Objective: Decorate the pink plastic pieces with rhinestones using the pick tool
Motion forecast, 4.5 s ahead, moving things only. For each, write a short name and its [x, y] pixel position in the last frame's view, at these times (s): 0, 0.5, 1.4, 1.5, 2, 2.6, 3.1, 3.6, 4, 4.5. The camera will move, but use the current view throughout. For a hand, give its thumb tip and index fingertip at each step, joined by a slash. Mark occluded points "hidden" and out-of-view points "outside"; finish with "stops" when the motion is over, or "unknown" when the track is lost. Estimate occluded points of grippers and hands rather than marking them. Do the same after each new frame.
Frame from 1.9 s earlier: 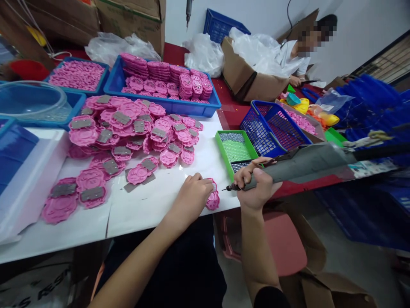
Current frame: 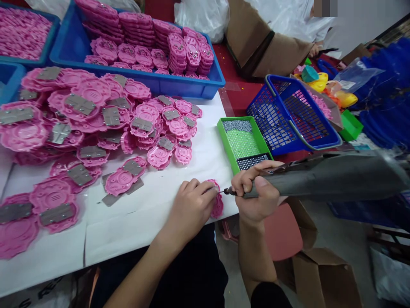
grey electric screwdriver: [314, 179] [306, 176] [384, 167] [380, 165] [364, 162] [375, 194] [296, 167] [280, 159] [396, 159] [363, 147]
small grey plate: hidden hidden [208, 186] [212, 190] [213, 193] [212, 193] [213, 192] [212, 193] [214, 194] [218, 195]
left hand: [214, 195]/[219, 192] [213, 195]/[218, 192] [213, 193]/[218, 190] [214, 193]/[218, 187] [215, 195]/[216, 194] [214, 195]/[214, 185] [212, 194]/[214, 185] [212, 193]/[213, 186] [214, 199]/[222, 196] [212, 198]/[222, 193]
right hand: [255, 175]/[260, 168] [248, 174]/[255, 168] [323, 157]/[325, 161] [318, 156]/[320, 159] [307, 155]/[310, 154] [296, 180]/[297, 170] [243, 168]/[246, 163] [239, 171]/[241, 162] [329, 151]/[334, 150] [307, 146]/[311, 144]

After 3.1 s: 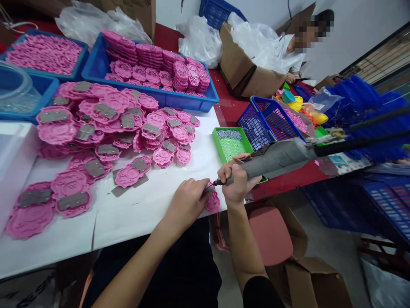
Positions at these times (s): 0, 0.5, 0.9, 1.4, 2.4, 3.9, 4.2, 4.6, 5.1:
grey electric screwdriver: [269, 161] [258, 154] [331, 155] [315, 149] [297, 176] [336, 166] [320, 160] [315, 156] [316, 155]
small grey plate: [208, 190] [207, 190] [209, 191] [213, 191] [213, 194] [213, 191] [214, 194] stops
left hand: [207, 192]/[209, 183] [207, 190]/[208, 184] [209, 195]/[216, 193] [207, 193]/[216, 189] [214, 199]/[218, 188] [214, 200]/[219, 194] [217, 207]/[220, 198] [218, 205]/[216, 193] [214, 204]/[215, 193]
right hand: [232, 163]/[235, 160] [229, 163]/[231, 158] [294, 152]/[297, 151] [280, 149]/[284, 148] [258, 171]/[258, 167] [297, 161]/[298, 159] [286, 158]/[289, 156] [284, 155]/[285, 155] [281, 154]/[283, 153]

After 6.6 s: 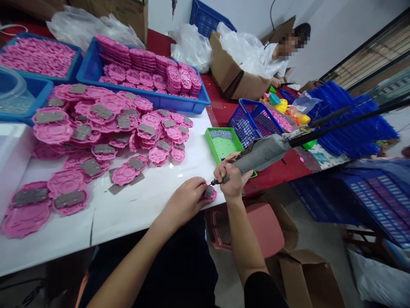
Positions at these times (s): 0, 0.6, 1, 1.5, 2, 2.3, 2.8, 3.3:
grey electric screwdriver: [256, 157] [256, 159] [240, 151] [322, 166] [337, 158] [346, 152] stops
pink plastic toy shell: [208, 194] [209, 194] [209, 194] [205, 188] [181, 197] [166, 196] [166, 182] [164, 181]
small grey plate: [209, 192] [209, 193] [209, 192] [205, 188] [184, 196] [168, 189] [165, 173] [162, 172]
left hand: [209, 199]/[209, 191] [211, 201]/[209, 192] [210, 200]/[210, 191] [203, 193]/[209, 181] [182, 194]/[184, 191] [164, 184]/[161, 173] [165, 187]/[155, 163] [167, 195]/[169, 179]
right hand: [226, 162]/[228, 159] [229, 163]/[230, 160] [214, 165]/[216, 160] [285, 163]/[296, 165] unknown

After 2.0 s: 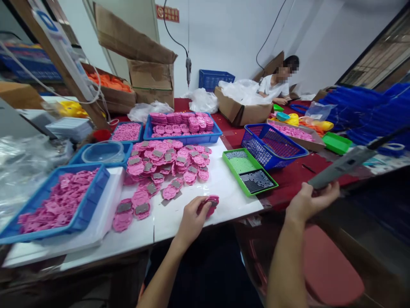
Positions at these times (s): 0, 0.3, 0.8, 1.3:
grey electric screwdriver: [330, 155] [338, 149] stops
pink plastic toy shell: [210, 204] [199, 204] [198, 195] [197, 193]
small grey plate: [212, 203] [200, 198] [196, 188] [194, 186]
left hand: [211, 201]/[212, 200] [197, 194]/[194, 188] [197, 197]/[188, 182] [200, 203]/[199, 192]

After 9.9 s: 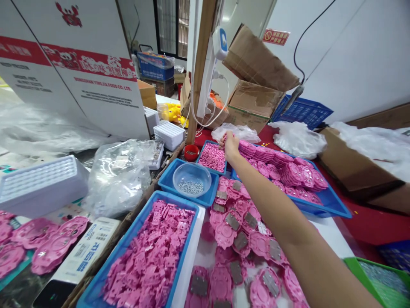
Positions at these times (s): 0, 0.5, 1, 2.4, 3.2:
handful of small pink parts: [224, 139] [277, 168] outside outside outside
right hand: [225, 132]/[226, 135] [282, 150]/[284, 161] [395, 295]/outside outside outside

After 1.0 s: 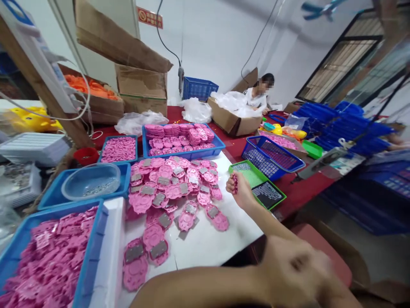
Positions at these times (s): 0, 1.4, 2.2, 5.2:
handful of small pink parts: [234, 183] [231, 197] [229, 193] [230, 203]
left hand: [317, 246]/[311, 263] [231, 195]/[229, 188] [234, 198]/[232, 191] [134, 125]/[127, 127]
right hand: [231, 171]/[234, 178] [237, 189]/[233, 189] [238, 189]/[236, 183] [249, 231]/[244, 223]

